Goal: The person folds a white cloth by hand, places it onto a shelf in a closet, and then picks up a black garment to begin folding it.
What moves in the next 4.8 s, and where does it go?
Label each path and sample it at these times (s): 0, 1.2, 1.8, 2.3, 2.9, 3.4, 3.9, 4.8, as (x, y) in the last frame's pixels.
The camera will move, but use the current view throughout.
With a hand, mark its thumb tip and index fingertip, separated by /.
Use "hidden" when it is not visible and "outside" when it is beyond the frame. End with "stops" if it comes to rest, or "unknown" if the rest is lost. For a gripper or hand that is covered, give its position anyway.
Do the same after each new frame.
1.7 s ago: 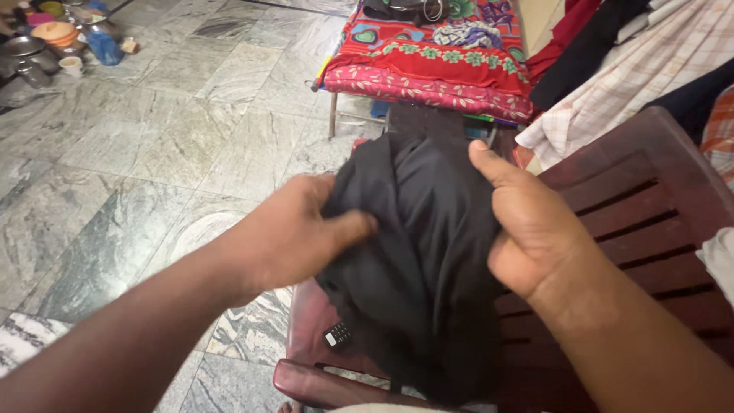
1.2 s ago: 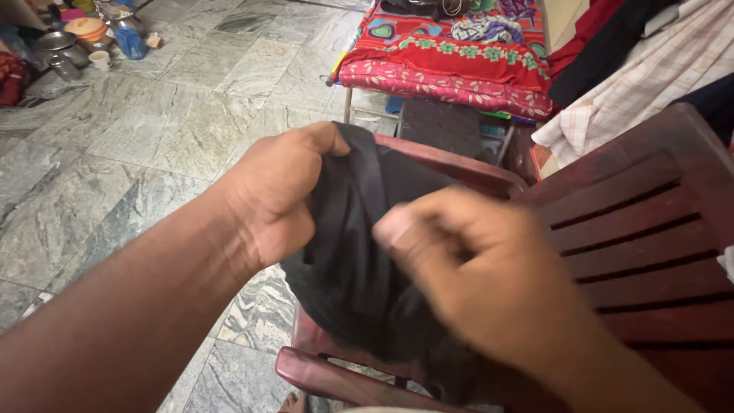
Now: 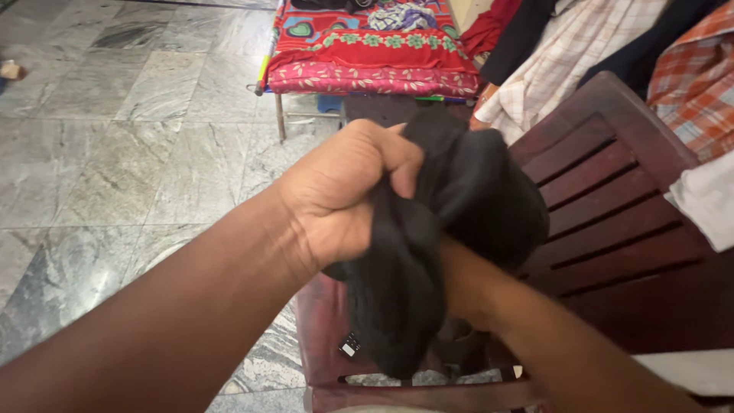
black trousers: (430, 229) (420, 266) (454, 236) (488, 223) (451, 248) (344, 229) (396, 242) (465, 324)
left hand: (413, 191)/(432, 143) (387, 188)/(427, 178) (393, 193)/(428, 176) (366, 160)/(403, 146) (372, 195)/(383, 182) (317, 86)/(366, 92) (290, 165)/(286, 148) (462, 310)/(418, 291)
right hand: (372, 275)/(370, 255) (432, 283)/(408, 260) (535, 175)/(518, 183) (615, 153)/(567, 146) (603, 168)/(532, 157) (478, 271)/(470, 235) (533, 172)/(507, 185) (469, 183)/(424, 218)

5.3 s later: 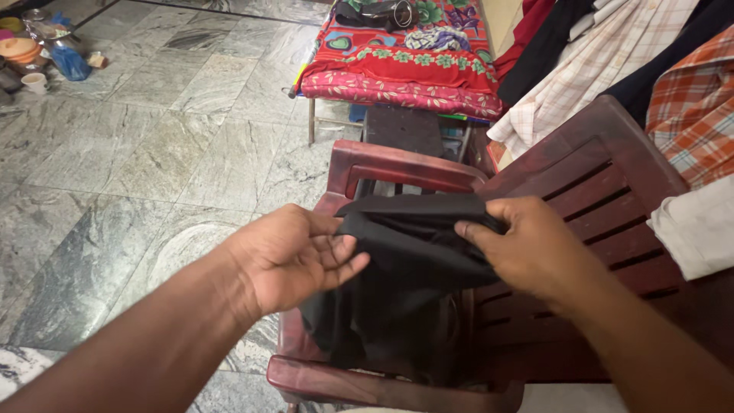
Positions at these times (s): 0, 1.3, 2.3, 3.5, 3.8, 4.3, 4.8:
black trousers: (390, 275) (400, 276) (370, 262) (363, 251) (361, 249) (383, 224) (382, 240)
left hand: (343, 223)/(349, 221) (361, 244)/(353, 208) (356, 178)/(387, 179) (396, 157)/(416, 167) (342, 157)/(366, 160) (386, 165)/(348, 175) (351, 162)/(378, 167)
right hand: (460, 232)/(458, 237) (488, 201)/(460, 201) (414, 246)/(437, 249) (418, 242)/(418, 235) (417, 199)/(415, 207) (497, 126)/(462, 125) (451, 172)/(446, 171)

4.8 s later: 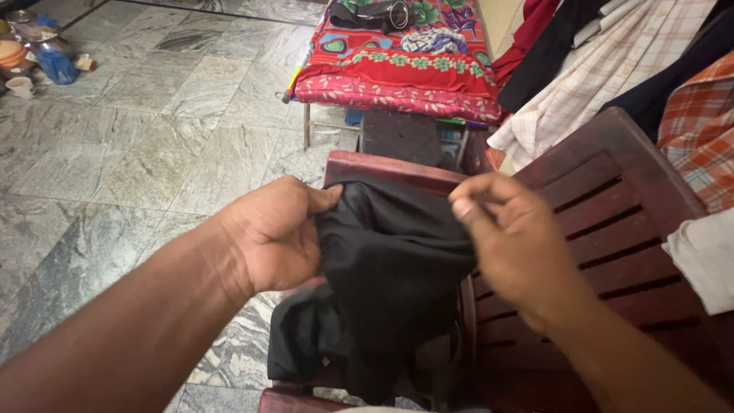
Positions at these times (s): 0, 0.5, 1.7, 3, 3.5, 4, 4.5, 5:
black trousers: (378, 275) (361, 294) (423, 287) (384, 298) (403, 289) (396, 298) (383, 303) (372, 309)
left hand: (344, 192)/(374, 196) (377, 160)/(409, 197) (442, 242)/(416, 253) (353, 182)/(400, 202) (389, 259)/(375, 231) (376, 204)/(402, 209) (381, 189)/(434, 193) (374, 203)/(419, 211)
right hand: (453, 201)/(447, 198) (392, 281)/(398, 258) (510, 141)/(465, 167) (431, 223)/(437, 231) (488, 190)/(474, 196) (461, 232)/(480, 221) (421, 274)/(406, 265) (415, 296)/(415, 278)

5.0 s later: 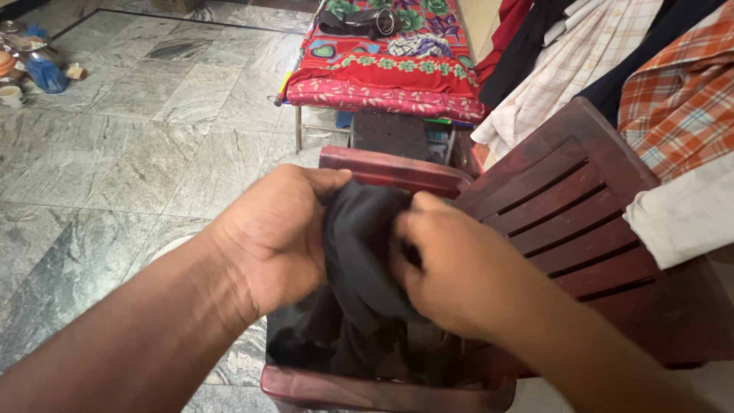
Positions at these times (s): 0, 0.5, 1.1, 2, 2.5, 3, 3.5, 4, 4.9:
black trousers: (358, 275) (365, 253) (393, 261) (385, 255) (369, 261) (362, 267) (355, 263) (367, 257) (377, 275)
left hand: (356, 176)/(396, 181) (321, 177)/(342, 198) (406, 215)/(366, 222) (396, 190)/(355, 191) (344, 188)/(376, 183) (382, 146)/(412, 170) (364, 168)/(399, 185) (351, 165)/(367, 190) (370, 207)/(373, 203)
right hand: (397, 264)/(398, 250) (483, 148)/(454, 158) (435, 121)/(434, 141) (466, 176)/(445, 177) (433, 254)/(432, 247) (382, 248)/(367, 261) (409, 233)/(393, 245) (466, 186)/(440, 208) (430, 181)/(413, 225)

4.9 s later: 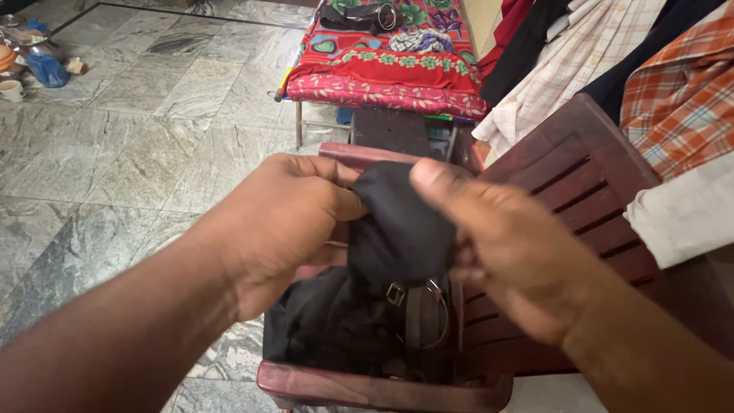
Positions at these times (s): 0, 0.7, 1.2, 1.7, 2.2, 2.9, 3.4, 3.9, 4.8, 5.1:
black trousers: (373, 270) (372, 246) (382, 210) (317, 237) (311, 203) (370, 165) (374, 192) (355, 224) (343, 176) (339, 244)
left hand: (366, 201)/(370, 198) (333, 210)/(332, 216) (394, 233)/(383, 215) (317, 212)/(327, 192) (296, 176)/(318, 158) (352, 97)/(367, 116) (360, 242)/(352, 220) (347, 119)/(363, 132) (298, 272)/(260, 223) (294, 267)/(297, 238)
right hand: (427, 176)/(410, 220) (444, 162)/(409, 172) (469, 124)/(470, 138) (364, 183)/(363, 187) (404, 143)/(380, 138) (382, 181)/(367, 158) (514, 60)/(449, 59) (344, 246)/(360, 204) outside (405, 101)/(360, 93)

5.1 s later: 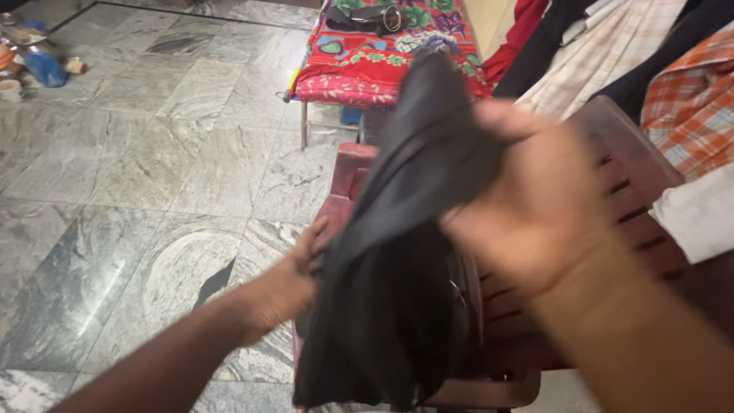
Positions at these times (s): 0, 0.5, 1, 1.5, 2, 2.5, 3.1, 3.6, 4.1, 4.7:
black trousers: (390, 247) (352, 300) (408, 269) (469, 213) (433, 237) (457, 222) (434, 213) (407, 263) (439, 255) (433, 245)
left hand: (334, 270)/(331, 241) (326, 228)/(322, 252) (383, 182)/(380, 158) (423, 215)/(403, 204) (476, 133)/(457, 142) (462, 114)/(410, 111) (427, 162)/(412, 142) (461, 213)/(455, 192) (423, 226)/(434, 174) (320, 200)/(327, 189)
right hand: (478, 105)/(436, 98) (437, 226)/(426, 229) (455, 175)/(421, 194) (564, 80)/(580, 129) (463, 234)/(447, 211) (517, 131)/(484, 142) (519, 123)/(490, 127) (443, 219)/(455, 179) (464, 223)/(450, 201) (537, 192)/(524, 197)

